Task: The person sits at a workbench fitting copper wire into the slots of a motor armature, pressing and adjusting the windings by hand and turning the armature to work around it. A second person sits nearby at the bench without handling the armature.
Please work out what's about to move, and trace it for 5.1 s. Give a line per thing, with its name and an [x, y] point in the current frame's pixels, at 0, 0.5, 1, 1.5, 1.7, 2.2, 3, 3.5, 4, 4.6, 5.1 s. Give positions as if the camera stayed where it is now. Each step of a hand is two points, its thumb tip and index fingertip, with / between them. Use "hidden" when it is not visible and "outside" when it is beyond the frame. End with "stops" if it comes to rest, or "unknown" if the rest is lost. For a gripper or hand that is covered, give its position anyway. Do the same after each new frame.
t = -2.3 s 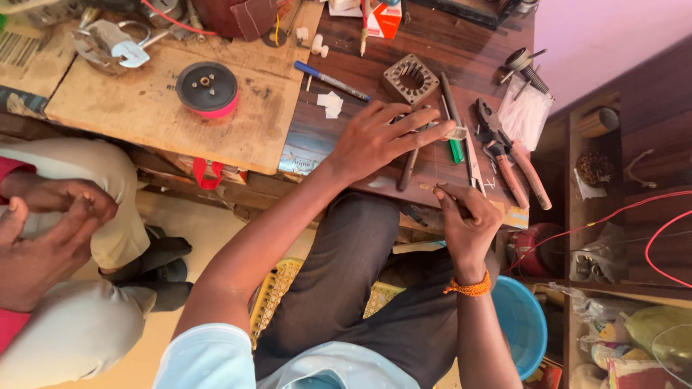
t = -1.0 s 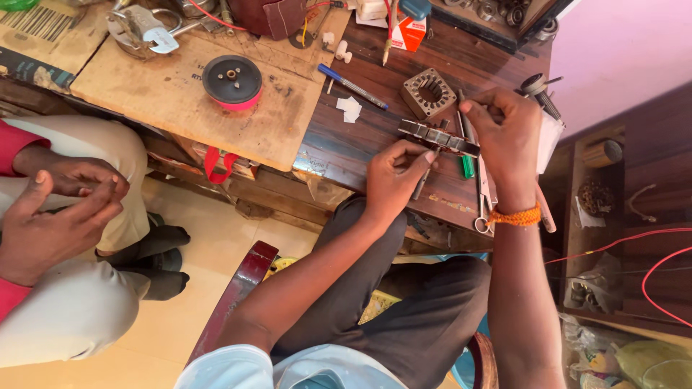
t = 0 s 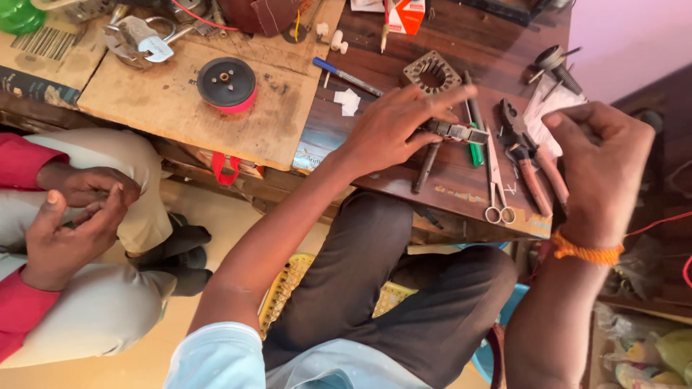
left hand: [438, 142]/[467, 87] [430, 146]/[451, 117] [428, 159]/[448, 112] [335, 106]/[360, 98] [343, 78]/[347, 75] [372, 73]/[378, 68] [410, 148]/[421, 140] [436, 171]/[448, 164] [442, 152]/[441, 148] [451, 159]/[455, 132] [434, 144]/[454, 97]
right hand: [548, 122]/[549, 120] [432, 195]/[434, 190] [439, 203]/[436, 198] [405, 231]/[406, 210] [387, 199]/[385, 175] [368, 189]/[364, 173] [439, 215]/[433, 197] [458, 207]/[455, 191] [470, 112]/[471, 106] [481, 101]/[482, 100] [457, 162]/[463, 154]

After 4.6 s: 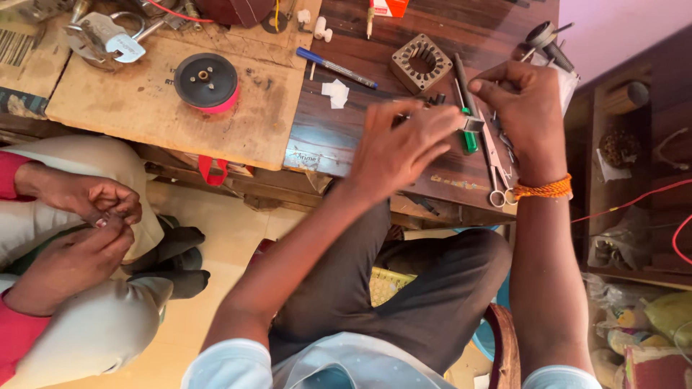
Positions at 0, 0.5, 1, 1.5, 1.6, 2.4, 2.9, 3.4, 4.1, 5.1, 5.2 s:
motor armature with copper windings and shaft: [441, 120] [436, 118] [437, 119] [431, 116] [426, 114] [429, 115] [437, 119] [432, 118] [435, 122] stops
left hand: [445, 146]/[448, 119] [426, 131]/[445, 81] [420, 135]/[448, 117] [420, 148]/[419, 139] [417, 145]/[416, 138] [421, 129]/[418, 138] [423, 128]/[452, 84] [419, 128]/[446, 84] [412, 131]/[431, 107] [407, 140]/[431, 111] [407, 140]/[432, 111]
right hand: [472, 83]/[473, 82] [450, 148]/[456, 139] [434, 156]/[438, 151] [459, 143]/[467, 134] [452, 122]/[459, 116] [446, 87]/[448, 81] [472, 111]/[473, 108] [450, 136]/[456, 135] [442, 145]/[447, 136] [426, 160]/[430, 148] [422, 167]/[428, 150]

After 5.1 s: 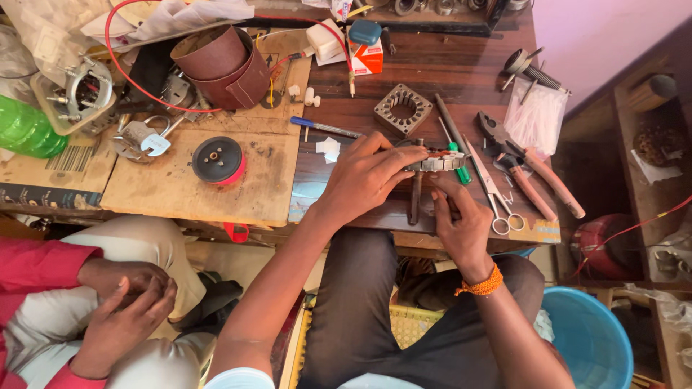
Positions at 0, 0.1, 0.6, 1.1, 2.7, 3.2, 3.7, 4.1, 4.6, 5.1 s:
left hand: [409, 178]/[424, 148] [409, 177]/[425, 148] [403, 187]/[432, 176] [411, 176]/[423, 166] unknown
right hand: [436, 192]/[436, 180] [432, 199]/[434, 182] [432, 203]/[431, 185] [433, 201]/[430, 184] [443, 212]/[444, 209] [458, 211]/[457, 210] [461, 213]/[467, 217] [462, 222]/[476, 227] [493, 198]/[493, 189] [451, 137]/[450, 131]

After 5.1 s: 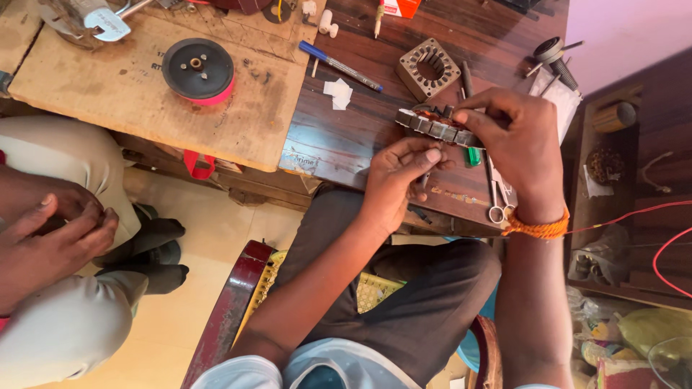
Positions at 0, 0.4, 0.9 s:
left hand: [432, 155]/[435, 150] [421, 154]/[423, 146] [418, 149]/[425, 123]
right hand: [461, 113]/[461, 106] [459, 103]/[465, 100] [486, 111]/[489, 109]

